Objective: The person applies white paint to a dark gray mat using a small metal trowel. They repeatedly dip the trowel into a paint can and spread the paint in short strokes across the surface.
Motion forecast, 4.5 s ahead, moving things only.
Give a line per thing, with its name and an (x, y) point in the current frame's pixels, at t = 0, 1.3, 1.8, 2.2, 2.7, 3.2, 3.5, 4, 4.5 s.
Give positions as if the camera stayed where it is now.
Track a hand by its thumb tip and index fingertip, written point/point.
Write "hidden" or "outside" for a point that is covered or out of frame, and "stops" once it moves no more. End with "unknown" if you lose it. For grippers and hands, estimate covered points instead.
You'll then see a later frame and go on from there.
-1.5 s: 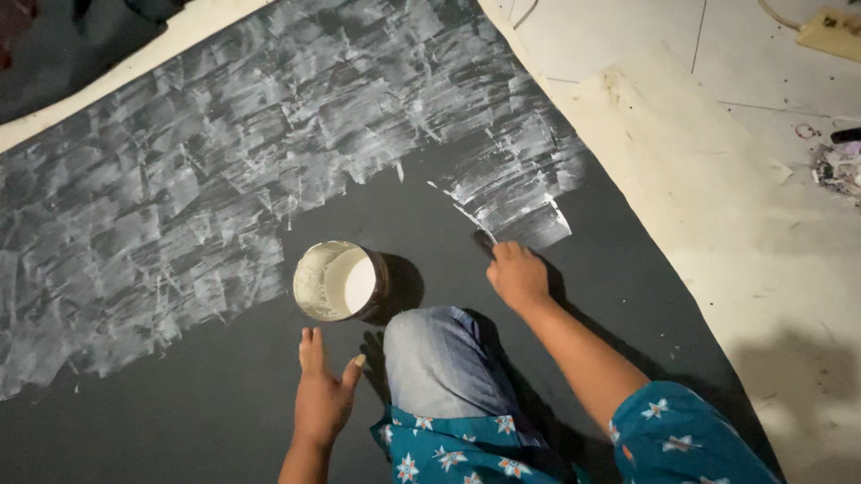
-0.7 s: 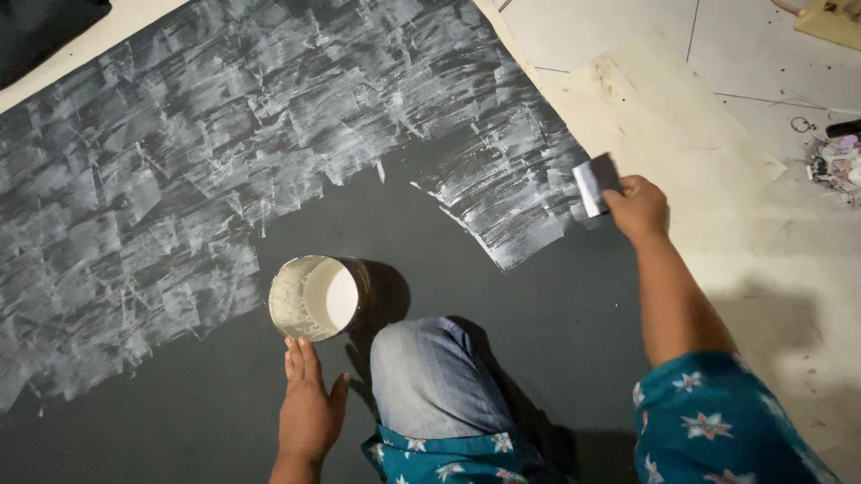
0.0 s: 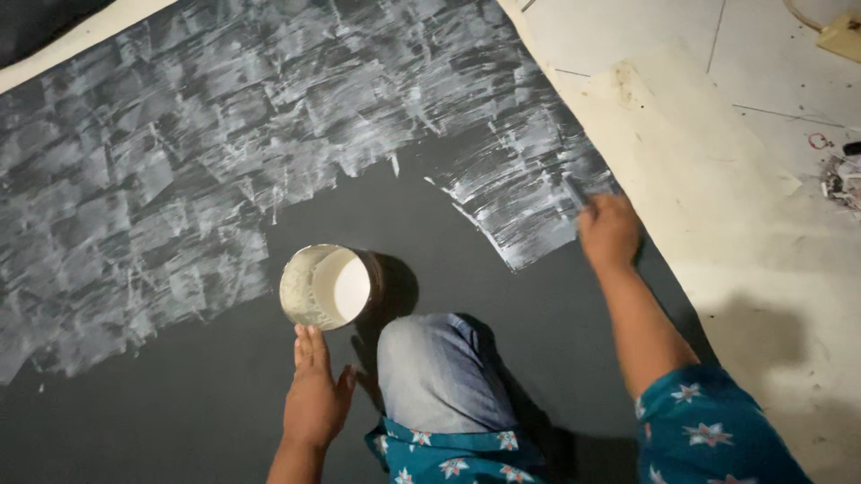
round can of white paint: (330, 286) (298, 328) (295, 331) (287, 327) stops
small flat metal trowel with black grip: (580, 196) (347, 225) (342, 196) (468, 133) (432, 152) (282, 298) (291, 317) (415, 207) (441, 197)
left hand: (350, 369)/(309, 327) (299, 367)/(287, 346) (294, 364)/(259, 357) (314, 371)/(231, 330) (315, 369)/(231, 328) (318, 367)/(235, 330) (315, 371)/(229, 332) stops
right hand: (585, 210)/(593, 202) (358, 231)/(369, 208) (350, 207)/(353, 193) (470, 137)/(482, 127) (440, 152)/(449, 144) (307, 309)/(305, 290) (299, 321)/(306, 318) (413, 213)/(425, 194) (445, 200)/(460, 193)

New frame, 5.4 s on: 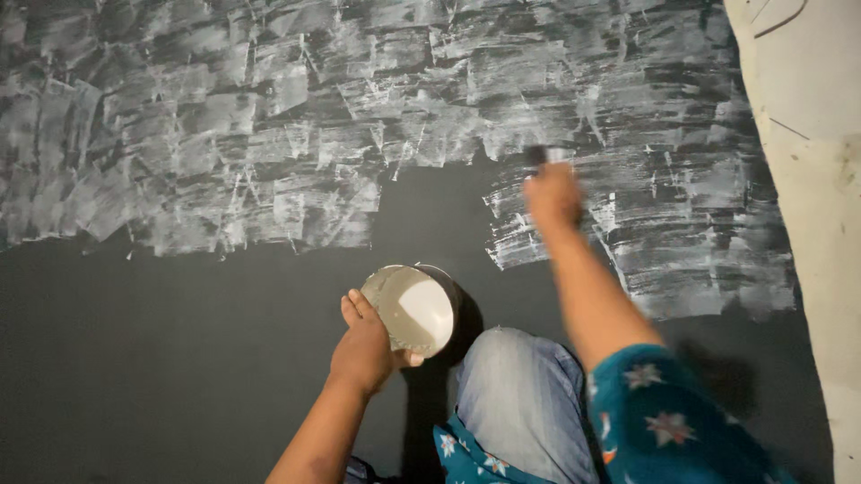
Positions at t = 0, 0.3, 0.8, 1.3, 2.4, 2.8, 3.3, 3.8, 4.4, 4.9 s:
round can of white paint: (409, 312) (408, 311) (408, 311) (411, 303) (402, 311) (404, 314) (403, 312) (403, 307) (405, 298) (294, 310)
small flat metal trowel with black grip: (542, 160) (511, 164) (549, 234) (406, 290) (518, 283) (630, 268) (564, 269) (595, 260) (385, 295) (450, 221)
left hand: (418, 359)/(347, 290) (417, 359)/(344, 291) (415, 361)/(346, 292) (421, 356)/(347, 287) (411, 360)/(340, 291) (412, 360)/(341, 292) (409, 358)/(341, 292) (411, 353)/(337, 294) (390, 333)/(383, 313) (285, 348)/(282, 327)
right hand: (531, 182)/(545, 174) (525, 163)/(533, 158) (568, 249)/(575, 239) (433, 311)/(436, 293) (529, 303)/(534, 286) (623, 274)/(639, 271) (575, 292)/(578, 279) (605, 266)/(620, 248) (403, 302)/(404, 296) (451, 223)/(465, 210)

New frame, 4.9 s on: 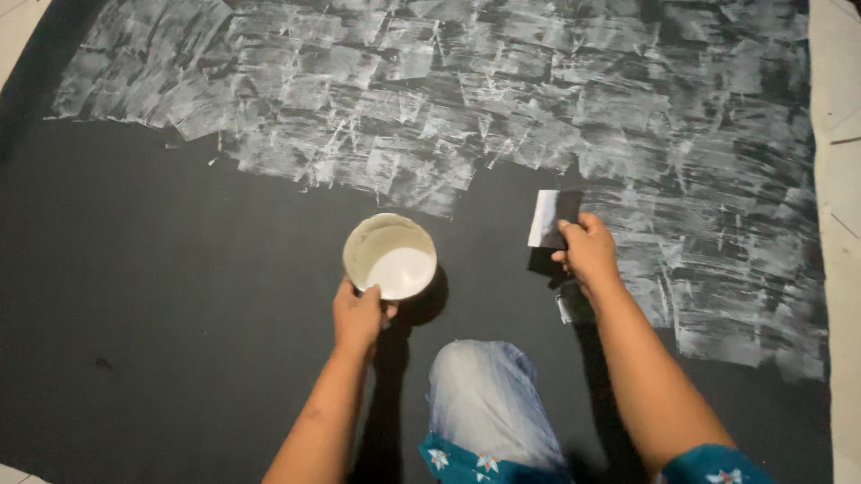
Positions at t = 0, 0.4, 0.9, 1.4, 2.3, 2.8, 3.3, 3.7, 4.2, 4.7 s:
round can of white paint: (390, 257) (370, 256) stops
small flat metal trowel with black grip: (556, 219) (510, 193) (549, 182) (530, 206) (529, 150) (495, 138) (351, 263) (428, 207) (493, 174) (512, 199)
left hand: (378, 287)/(375, 268) (329, 298)/(331, 300) (377, 332)/(299, 356) (378, 334)/(301, 358) (378, 332)/(300, 354) (380, 330)/(313, 344) (380, 327)/(314, 341) (379, 330)/(311, 343) (380, 332)/(309, 346) (380, 333)/(299, 350)
right hand: (560, 220)/(569, 214) (508, 193)/(516, 189) (552, 190)/(562, 180) (534, 221)/(541, 213) (531, 160)/(536, 154) (496, 135)/(505, 131) (376, 266)/(375, 266) (443, 216)/(450, 205) (500, 180)/(503, 174) (519, 206)/(522, 199)

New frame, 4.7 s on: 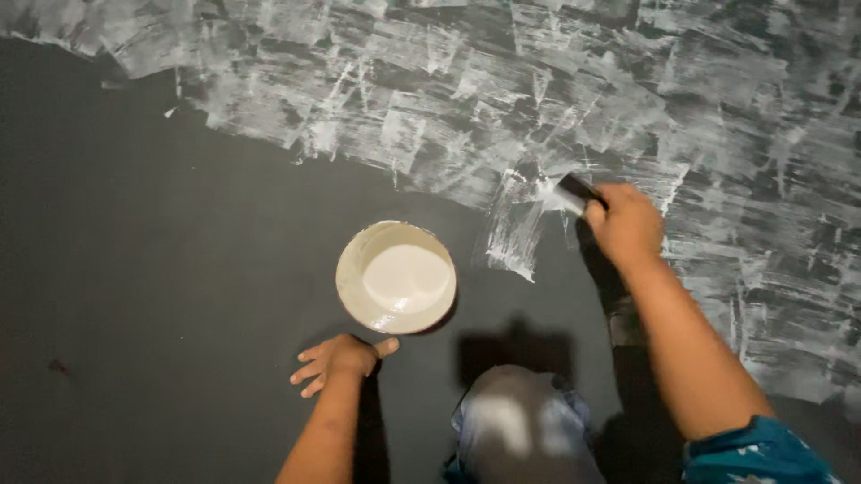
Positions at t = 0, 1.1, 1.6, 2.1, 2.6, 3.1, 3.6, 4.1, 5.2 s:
round can of white paint: (396, 277) (396, 277) (396, 277) (396, 277) (396, 277) (392, 285) (520, 324) (751, 450) (647, 433)
small flat metal trowel with black grip: (576, 195) (734, 203) (558, 180) (564, 287) (718, 352) (756, 439) (841, 472) (702, 421) (773, 433)
left hand: (396, 343)/(300, 359) (392, 341)/(296, 362) (391, 340)/(296, 361) (387, 338)/(293, 362) (354, 379)/(327, 378) (400, 312)/(399, 302) (502, 369)/(508, 351) (696, 465)/(694, 428) (610, 456)/(614, 426)
right hand: (586, 207)/(588, 196) (729, 211)/(737, 207) (582, 195)/(585, 182) (579, 305)/(581, 290) (726, 357)/(712, 365) (768, 461)/(760, 446) outside (732, 449)/(725, 438) (785, 455)/(793, 452)

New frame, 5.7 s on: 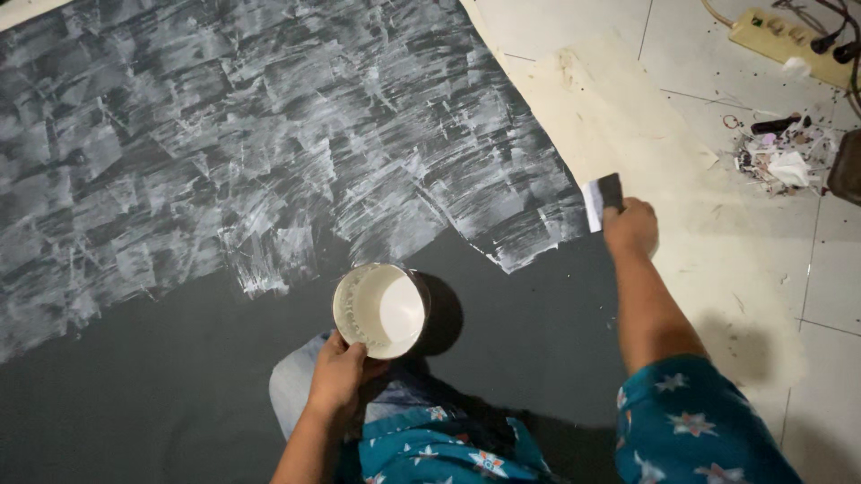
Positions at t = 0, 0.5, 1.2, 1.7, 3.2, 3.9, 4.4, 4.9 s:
round can of white paint: (381, 311) (382, 310) (382, 300) (348, 305) (273, 288) (239, 298) (236, 308) (236, 308)
small flat metal trowel with black grip: (603, 200) (593, 196) (367, 299) (461, 239) (385, 251) (332, 260) (356, 261) (352, 286)
left hand: (363, 342)/(367, 320) (365, 340)/(368, 319) (371, 332)/(366, 309) (350, 339)/(345, 310) (281, 322)/(276, 304) (238, 338)/(242, 331) (195, 367)/(125, 395) (216, 394)/(139, 411)
right hand: (601, 209)/(606, 208) (592, 197)/(597, 198) (387, 301)/(390, 300) (462, 246)/(476, 233) (385, 258)/(400, 245) (336, 270)/(348, 254) (353, 278)/(369, 271) (357, 289)/(368, 277)

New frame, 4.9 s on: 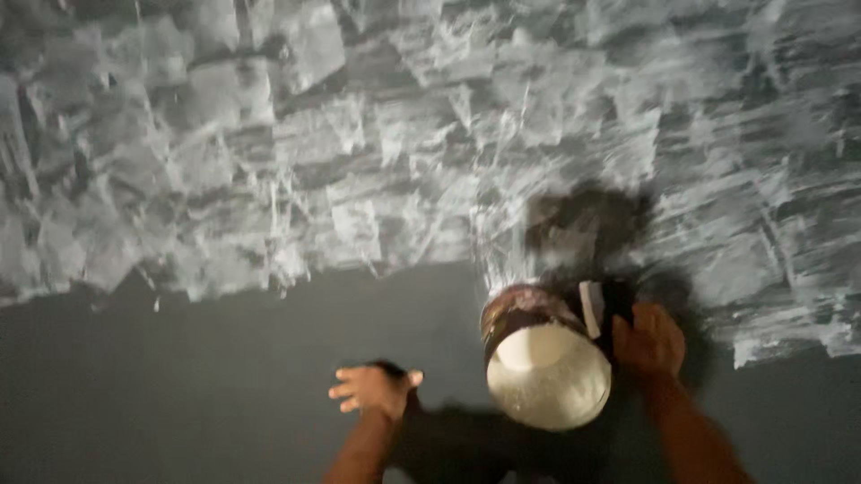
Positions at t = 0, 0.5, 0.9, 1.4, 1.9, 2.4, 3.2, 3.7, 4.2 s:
round can of white paint: (543, 360) (543, 360) (543, 360) (536, 389) (531, 446) (480, 440) (463, 455) stops
small flat metal trowel with black grip: (605, 308) (604, 299) (603, 464) outside (515, 437) (650, 411) (766, 383) (624, 373) (747, 374)
left hand: (417, 376)/(338, 376) (416, 359)/(335, 366) (485, 395)/(452, 358) (526, 437)/(530, 405) outside/(479, 446) outside/(455, 449) outside/(398, 444) outside/(399, 442) outside/(402, 442)
right hand: (615, 316)/(633, 304) (619, 313)/(631, 300) (608, 482)/outside outside (539, 455)/(539, 443) (673, 432)/(680, 404) (762, 383)/(773, 383) (624, 391)/(626, 375) (751, 386)/(767, 378)

